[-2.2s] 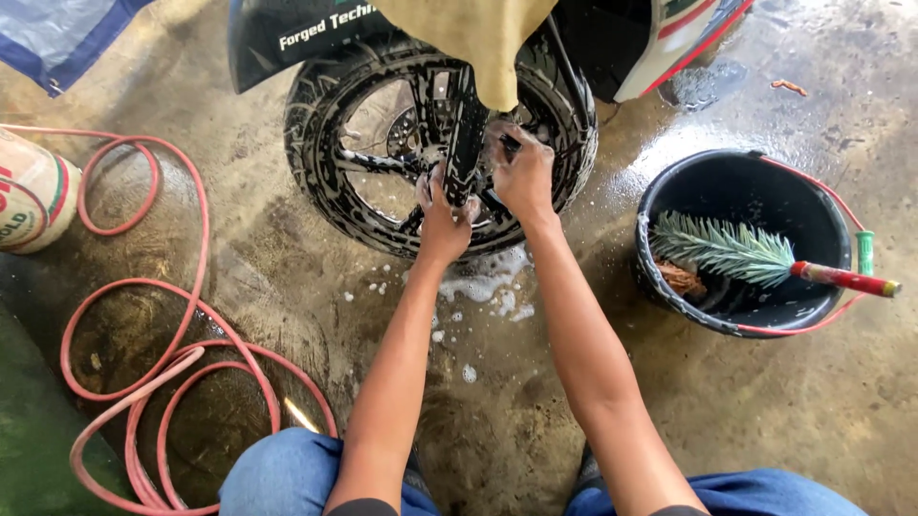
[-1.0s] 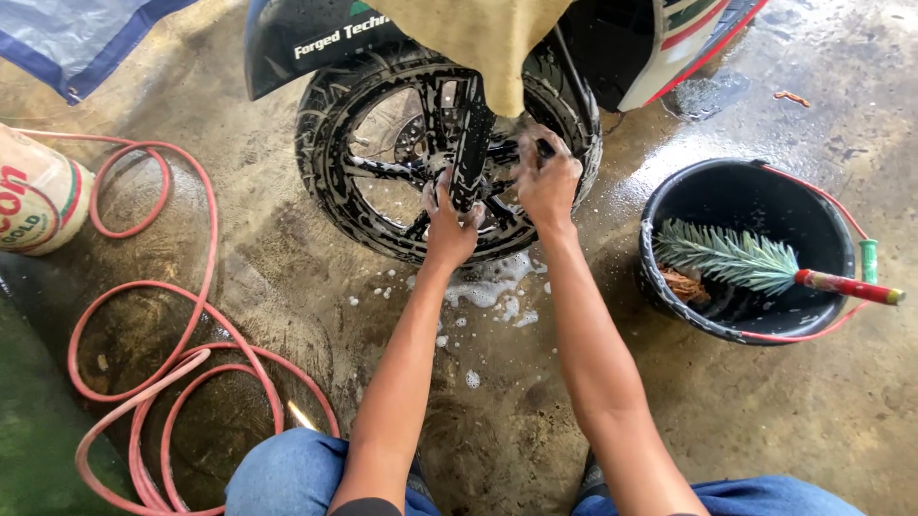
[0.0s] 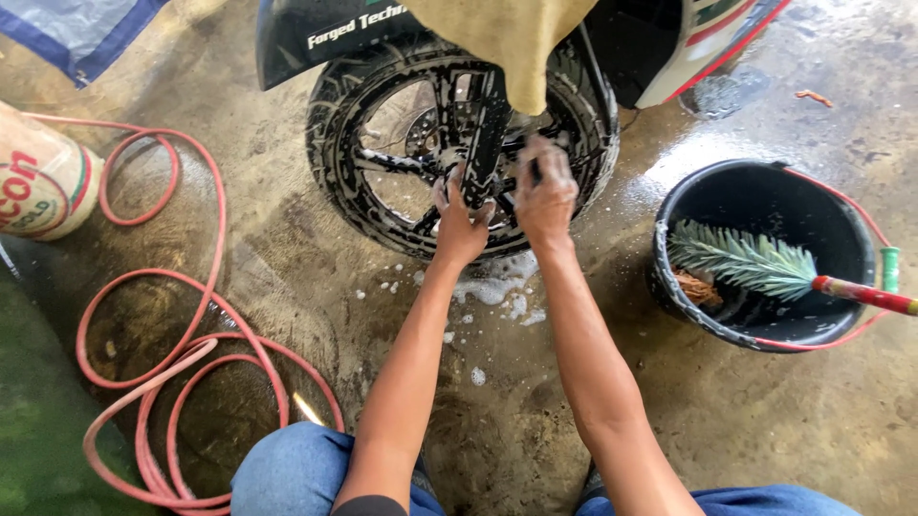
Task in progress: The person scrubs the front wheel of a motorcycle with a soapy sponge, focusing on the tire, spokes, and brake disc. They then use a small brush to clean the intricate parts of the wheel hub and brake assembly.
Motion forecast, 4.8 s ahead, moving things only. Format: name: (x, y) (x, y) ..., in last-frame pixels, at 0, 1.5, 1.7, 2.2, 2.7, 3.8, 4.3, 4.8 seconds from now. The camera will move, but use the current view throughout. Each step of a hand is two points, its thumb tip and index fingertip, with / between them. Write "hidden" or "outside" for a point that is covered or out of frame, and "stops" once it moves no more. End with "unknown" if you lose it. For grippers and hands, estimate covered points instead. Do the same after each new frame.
small wooden paintbrush with black handle tip: (535, 166) (527, 200) (541, 192) (544, 197) (521, 201) (527, 187) (517, 203) (532, 196)
right hand: (534, 153)/(532, 145) (533, 194)/(523, 189) (544, 193)/(546, 179) (542, 190)/(542, 178) (521, 202)/(524, 188) (526, 200)/(531, 183) (518, 202)/(517, 184) (523, 215)/(523, 199)

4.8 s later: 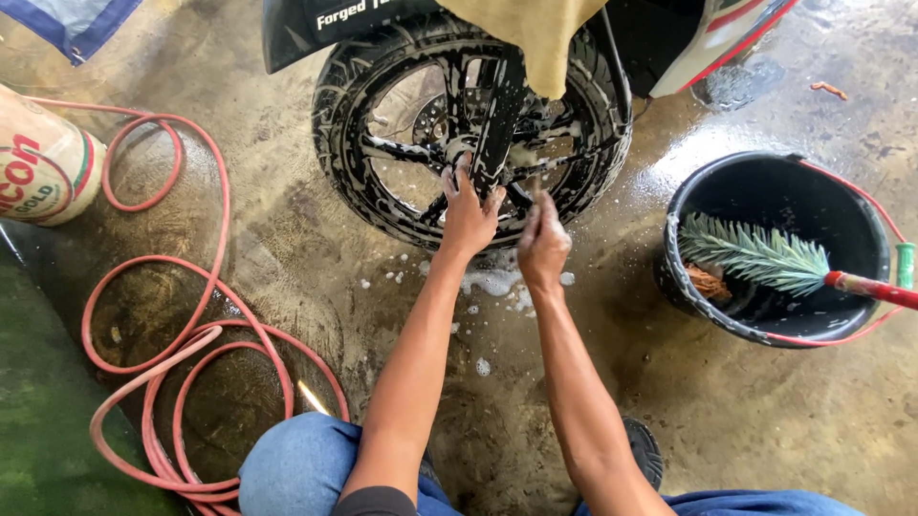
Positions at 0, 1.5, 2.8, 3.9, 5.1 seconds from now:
small wooden paintbrush with black handle tip: (538, 191) (538, 190) (549, 143) (542, 175) (564, 170)
right hand: (528, 210)/(529, 194) (532, 194)/(532, 178) (556, 144)/(550, 134) (535, 177)/(527, 170) (552, 166)/(548, 159)

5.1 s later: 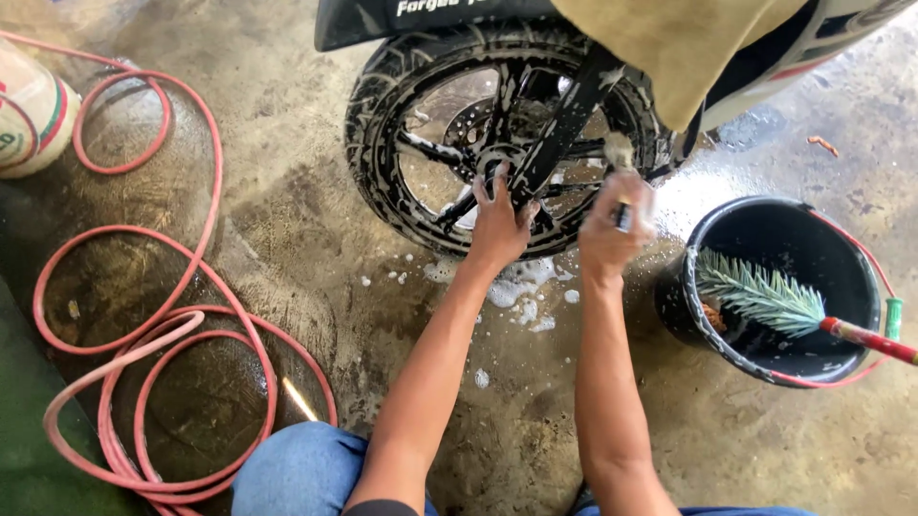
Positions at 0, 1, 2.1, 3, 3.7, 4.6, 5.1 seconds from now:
small wooden paintbrush with black handle tip: (621, 183) (602, 176) (607, 175) (584, 199) (463, 142) (473, 163) (458, 147)
left hand: (534, 199)/(500, 165) (523, 203)/(517, 162) (522, 206)/(510, 202) (520, 201)/(497, 152) (504, 158)/(506, 150) (510, 167)/(500, 159) (490, 156)/(489, 156)
right hand: (608, 178)/(607, 170) (598, 173)/(597, 164) (596, 168)/(593, 161) (567, 191)/(569, 190) (558, 141)/(587, 147) (541, 167)/(549, 175) (537, 174)/(543, 180)

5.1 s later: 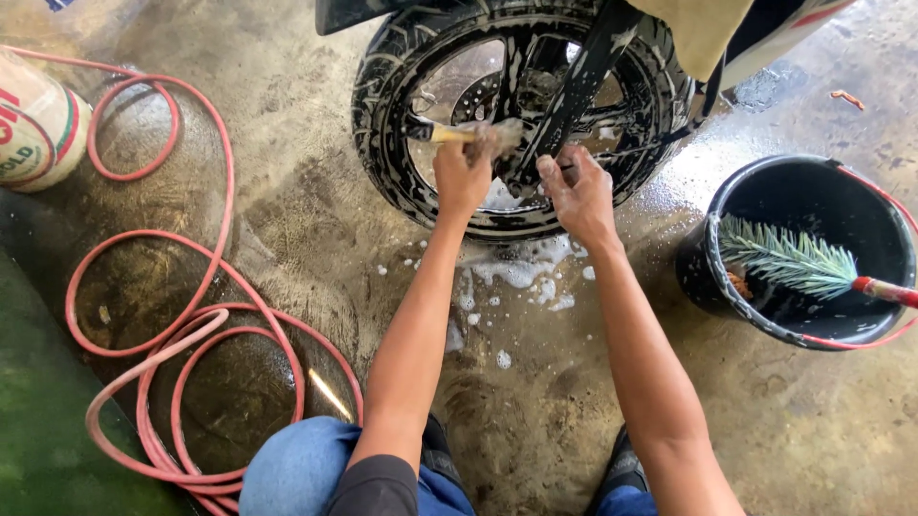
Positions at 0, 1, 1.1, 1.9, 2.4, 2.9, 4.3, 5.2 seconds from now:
small wooden paintbrush with black handle tip: (459, 135) (476, 140) (472, 140) (470, 152) (470, 121) (455, 131) (471, 131) (483, 118)
left hand: (493, 142)/(492, 142) (507, 152)/(500, 169) (504, 156)/(499, 167) (496, 154)/(488, 156) (505, 139)/(502, 137) (494, 143)/(488, 144) (497, 160)/(492, 145) (505, 160)/(493, 158)
right hand: (542, 157)/(549, 164) (541, 162)/(539, 171) (540, 160)/(540, 168) (540, 168)/(541, 173) (540, 170)/(540, 174) (545, 185)/(543, 181) (555, 187)/(550, 181) (569, 185)/(564, 181)

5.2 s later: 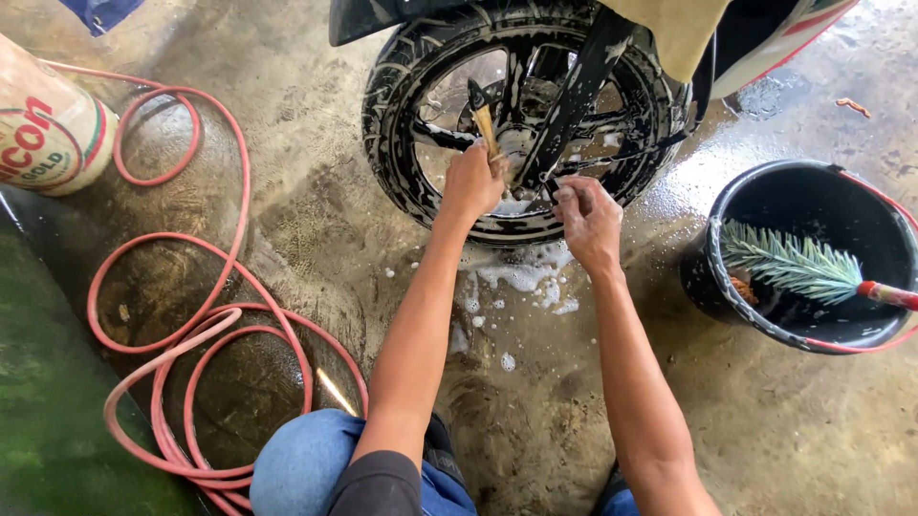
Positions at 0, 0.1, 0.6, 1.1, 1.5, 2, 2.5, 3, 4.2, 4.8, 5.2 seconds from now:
small wooden paintbrush with black handle tip: (486, 128) (489, 130) (528, 167) (525, 165) (510, 196) (584, 204) (589, 184) (604, 205) (541, 224) (557, 160) (548, 163)
left hand: (507, 167)/(496, 165) (512, 164)/(502, 162) (513, 178)/(518, 166) (486, 158)/(502, 172) (504, 166)/(508, 173) (513, 170)/(527, 182) (506, 173)/(529, 180) (510, 177)/(513, 192) (510, 172)/(520, 183) (516, 170)/(518, 165) (482, 137)/(531, 126)
right hand: (567, 189)/(562, 185) (567, 190)/(561, 186) (529, 177)/(547, 150) (506, 171)/(515, 172) (502, 199)/(505, 195) (571, 189)/(575, 189) (578, 180)/(582, 174) (589, 194)/(585, 196) (530, 206)/(532, 204) (550, 152)/(550, 156) (536, 161)/(534, 160)

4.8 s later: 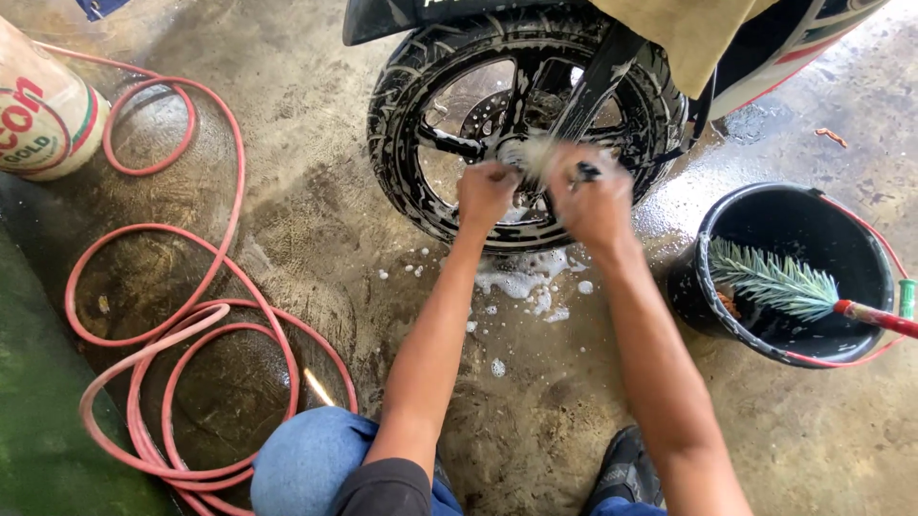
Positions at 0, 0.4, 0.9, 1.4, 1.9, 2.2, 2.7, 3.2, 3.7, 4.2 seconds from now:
small wooden paintbrush with black handle tip: (562, 165) (553, 167) (561, 138) (577, 168) (602, 216) (572, 211) (609, 204) (617, 197) (608, 210) (528, 225)
left hand: (515, 175)/(516, 170) (487, 140)/(534, 132) (490, 141)/(526, 130) (514, 160)/(514, 166) (521, 183)/(529, 196) (512, 179)/(517, 193) (497, 180)/(492, 192) (449, 240)/(445, 203) (441, 255)/(446, 208) (438, 260)/(456, 213)
right hand: (556, 157)/(555, 161) (541, 165)/(539, 163) (571, 154)/(562, 133) (558, 173)/(559, 177) (575, 203)/(577, 200) (552, 201)/(553, 199) (598, 211)/(594, 199) (609, 203)/(608, 193) (592, 213)/(592, 207) (523, 228)/(518, 215)

